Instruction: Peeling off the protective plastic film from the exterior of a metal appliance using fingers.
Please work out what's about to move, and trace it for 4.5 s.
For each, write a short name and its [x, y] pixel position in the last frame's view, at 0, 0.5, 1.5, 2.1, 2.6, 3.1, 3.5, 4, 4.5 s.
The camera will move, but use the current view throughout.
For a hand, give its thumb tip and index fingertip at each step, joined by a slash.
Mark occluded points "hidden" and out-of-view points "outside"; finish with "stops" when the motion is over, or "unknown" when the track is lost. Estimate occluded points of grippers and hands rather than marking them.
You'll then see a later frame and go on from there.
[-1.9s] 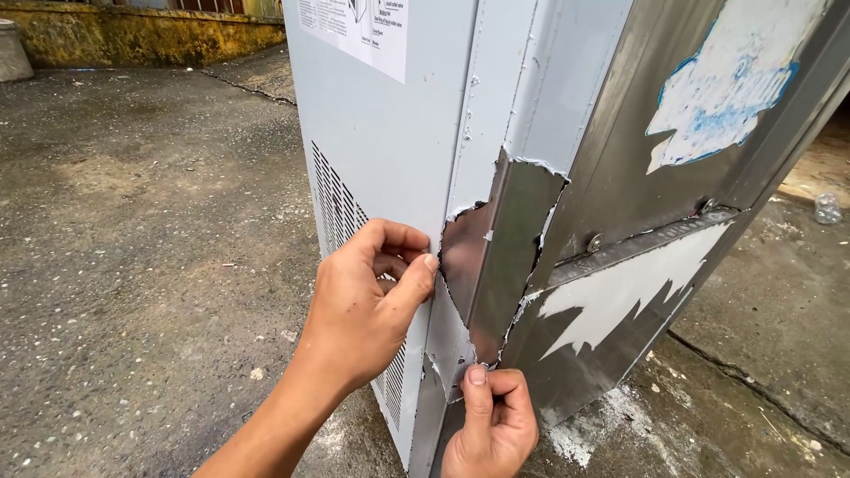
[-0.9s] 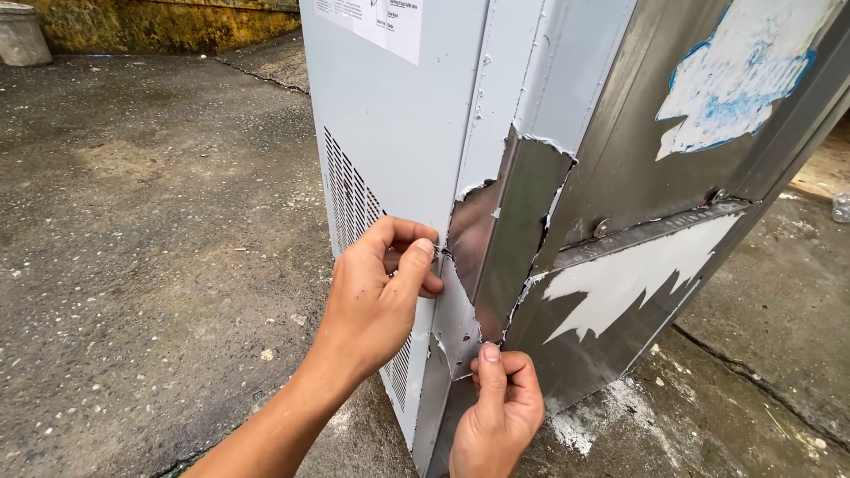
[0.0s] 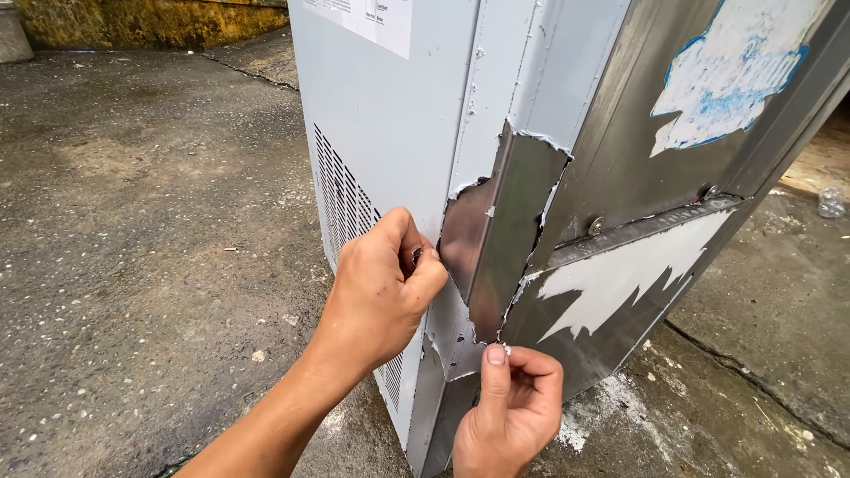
pale blue-grey protective plastic film: [452, 329] [440, 317] [409, 290] [422, 319] [442, 339] [443, 346] [450, 367] [454, 358] [458, 342]
left hand: [430, 256]/[411, 272] [417, 276]/[432, 248] [397, 292]/[403, 280] [406, 304]/[414, 302] [404, 288]/[426, 284] [434, 324]/[440, 298] [436, 336]/[453, 323] [449, 362]/[448, 355] [435, 321]/[443, 300]
right hand: [497, 352]/[505, 359] [473, 329]/[523, 312] [423, 286]/[424, 277] [429, 323]/[429, 321] [443, 347]/[447, 348] [449, 367]/[460, 368] [449, 399]/[463, 397] [455, 327]/[480, 316] [468, 347]/[500, 325]

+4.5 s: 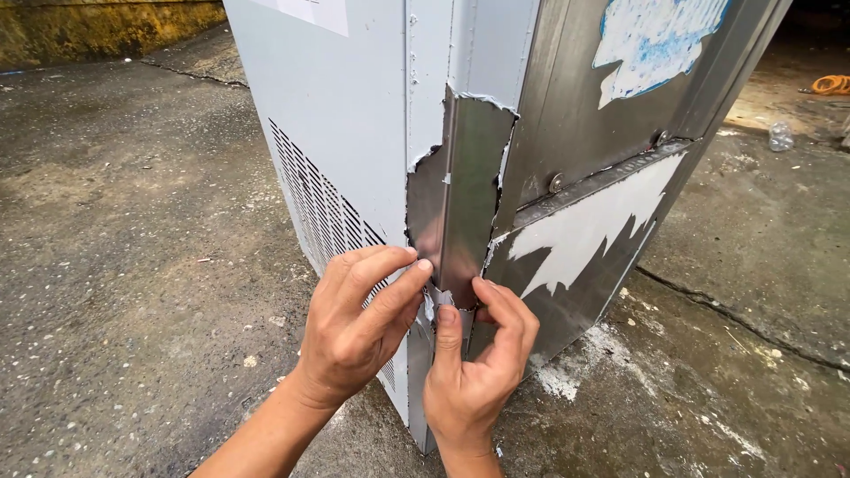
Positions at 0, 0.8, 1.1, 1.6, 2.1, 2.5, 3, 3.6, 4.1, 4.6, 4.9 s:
pale blue-grey protective plastic film: [441, 304] [440, 308] [462, 307] [469, 322] [438, 306] [448, 318] [448, 316] [460, 317] [482, 321] [475, 336] [482, 322]
left hand: [416, 289]/[421, 266] [389, 330]/[405, 320] [417, 312]/[462, 293] [447, 312]/[448, 308] [440, 316]/[469, 288] [436, 327]/[443, 314] [435, 340]/[443, 325] [454, 337]/[459, 318] [465, 338]/[479, 313] [461, 332]/[486, 299] [461, 327]/[461, 320]
right hand: [452, 309]/[479, 284] [459, 315]/[459, 318] [464, 319]/[460, 324] [446, 330]/[479, 302] [459, 323]/[455, 319] [458, 329]/[454, 325] [460, 330]/[456, 331] [459, 325]/[457, 322] [468, 321]/[465, 315] [479, 332]/[473, 326] [482, 334]/[502, 307]

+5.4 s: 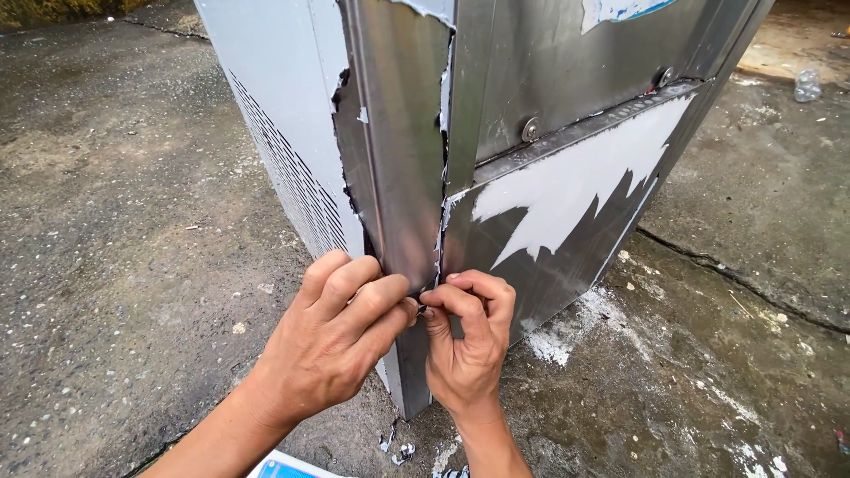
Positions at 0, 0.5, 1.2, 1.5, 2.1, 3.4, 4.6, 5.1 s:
pale blue-grey protective plastic film: [424, 309] [422, 309] [420, 326] [423, 326] [427, 339] [458, 329] [461, 315] [449, 306]
left hand: [400, 318]/[404, 303] [399, 318]/[404, 320] [409, 346]/[405, 336] [408, 352]/[410, 343] [387, 343]/[414, 307] [390, 311]/[373, 325] [392, 319]/[373, 313] [393, 316]/[372, 307]
right hand: [432, 306]/[429, 294] [435, 309]/[432, 299] [433, 330]/[433, 316] [415, 330]/[414, 307] [423, 342]/[423, 332] [444, 307]/[446, 313] [450, 293]/[451, 299] [425, 309]/[450, 288]

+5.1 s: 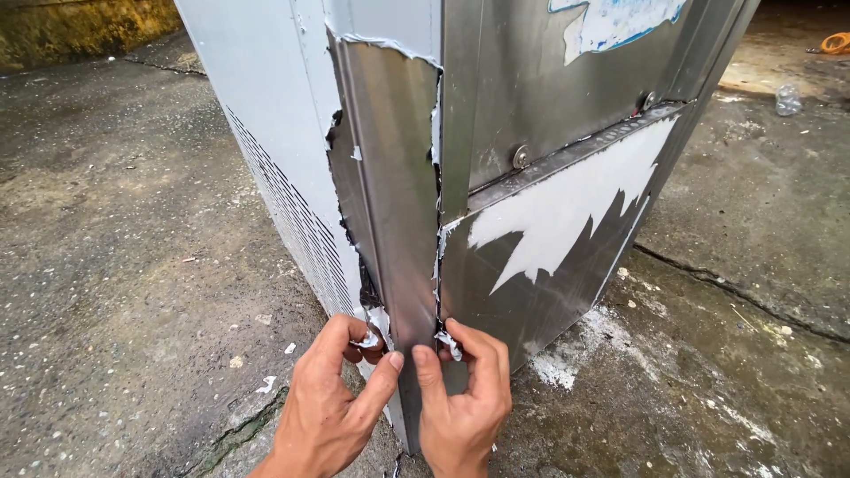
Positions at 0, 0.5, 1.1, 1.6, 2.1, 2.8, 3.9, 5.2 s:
pale blue-grey protective plastic film: [449, 345] [493, 338] [452, 360] [472, 342] [441, 236] [467, 230] hidden hidden
left hand: [392, 357]/[369, 348] [397, 364]/[376, 360] [398, 362]/[379, 352] [361, 325]/[347, 314] [387, 325]/[365, 303] [129, 116]/[85, 96] [403, 141]/[440, 112] [381, 328]/[411, 292]
right hand: [424, 349]/[449, 326] [484, 321]/[485, 328] [446, 335]/[446, 343] [489, 335]/[508, 341] [444, 248]/[446, 252] [498, 224]/[534, 248] [656, 205]/[495, 204] [414, 132]/[441, 107]

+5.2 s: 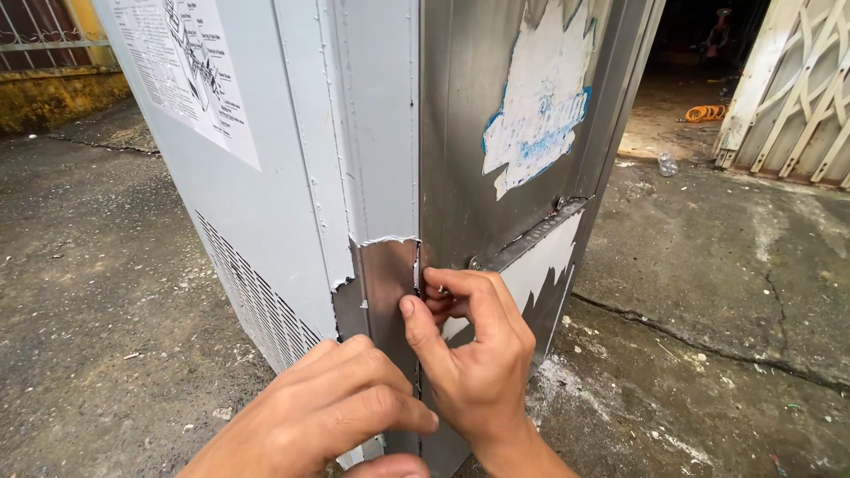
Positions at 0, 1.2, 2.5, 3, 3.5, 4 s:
left hand: [423, 468]/[432, 431] [480, 301]/[479, 257] [491, 275]/[511, 263] [304, 264]/[281, 260] [279, 301]/[263, 294] [302, 299]/[291, 290]
right hand: [412, 299]/[428, 279] [488, 316]/[481, 298] [449, 314]/[458, 301] [460, 317]/[458, 319] [424, 311]/[427, 319] [426, 357]/[436, 333]

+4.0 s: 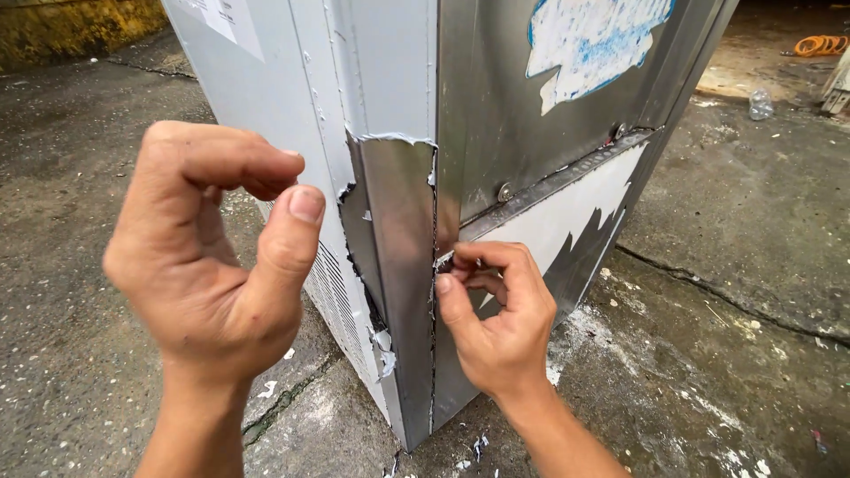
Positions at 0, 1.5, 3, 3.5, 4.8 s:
left hand: [294, 180]/[283, 170] [404, 204]/[366, 192] [388, 199]/[350, 194] [383, 201]/[342, 193] [384, 206]/[340, 191]
right hand: [446, 277]/[460, 253] [457, 331]/[460, 336] [443, 287]/[449, 281] [422, 312]/[428, 319] [467, 287]/[464, 291]

